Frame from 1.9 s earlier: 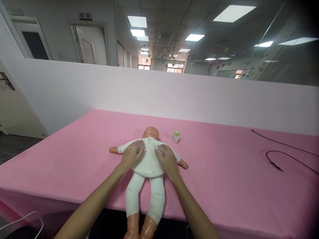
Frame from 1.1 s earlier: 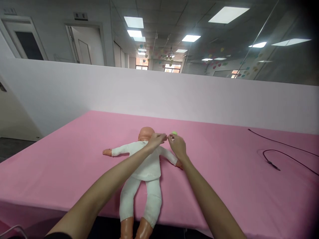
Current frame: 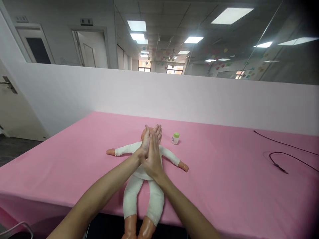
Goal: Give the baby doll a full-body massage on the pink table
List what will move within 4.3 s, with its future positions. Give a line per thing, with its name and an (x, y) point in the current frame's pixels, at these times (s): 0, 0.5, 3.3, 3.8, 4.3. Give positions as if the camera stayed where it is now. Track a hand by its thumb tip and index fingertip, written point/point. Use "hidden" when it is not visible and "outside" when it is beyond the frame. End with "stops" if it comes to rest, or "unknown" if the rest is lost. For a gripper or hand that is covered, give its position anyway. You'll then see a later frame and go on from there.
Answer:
left hand: (159, 133)/(160, 128) (149, 135)/(155, 132) (144, 175)/(145, 181) (144, 148)/(145, 151) (143, 156)/(145, 161)
right hand: (144, 144)/(154, 127) (143, 145)/(142, 134) (155, 176)/(151, 181) (154, 149)/(151, 152) (152, 157)/(149, 162)

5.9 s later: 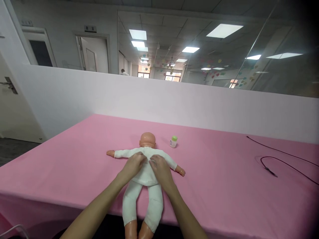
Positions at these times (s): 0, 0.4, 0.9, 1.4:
left hand: (141, 161)/(146, 166) (142, 154)/(144, 158) (143, 160)/(146, 166) (142, 167)/(145, 172)
right hand: (152, 161)/(149, 162) (153, 154)/(149, 158) (152, 161)/(148, 165) (150, 167)/(147, 172)

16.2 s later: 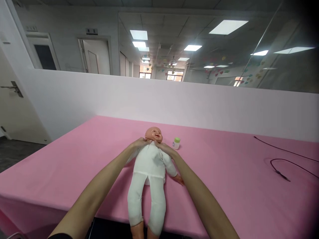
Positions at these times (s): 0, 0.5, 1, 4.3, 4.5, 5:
left hand: (154, 142)/(151, 144) (150, 145)/(146, 147) (146, 145)/(146, 141) (149, 132)/(150, 137) stops
right hand: (154, 140)/(152, 141) (152, 147)/(156, 147) (151, 145)/(154, 138) unknown

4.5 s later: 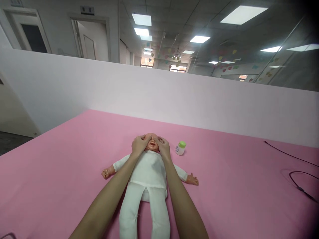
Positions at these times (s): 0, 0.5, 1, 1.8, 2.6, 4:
left hand: (150, 136)/(148, 138) (149, 135)/(148, 141) (148, 134)/(146, 144) (152, 149)/(148, 143) (148, 149)/(145, 144) (124, 164)/(120, 161)
right hand: (155, 137)/(156, 137) (154, 138)/(155, 138) (157, 137)/(156, 138) (152, 148)/(153, 136) (154, 150)/(154, 136) (180, 169)/(183, 168)

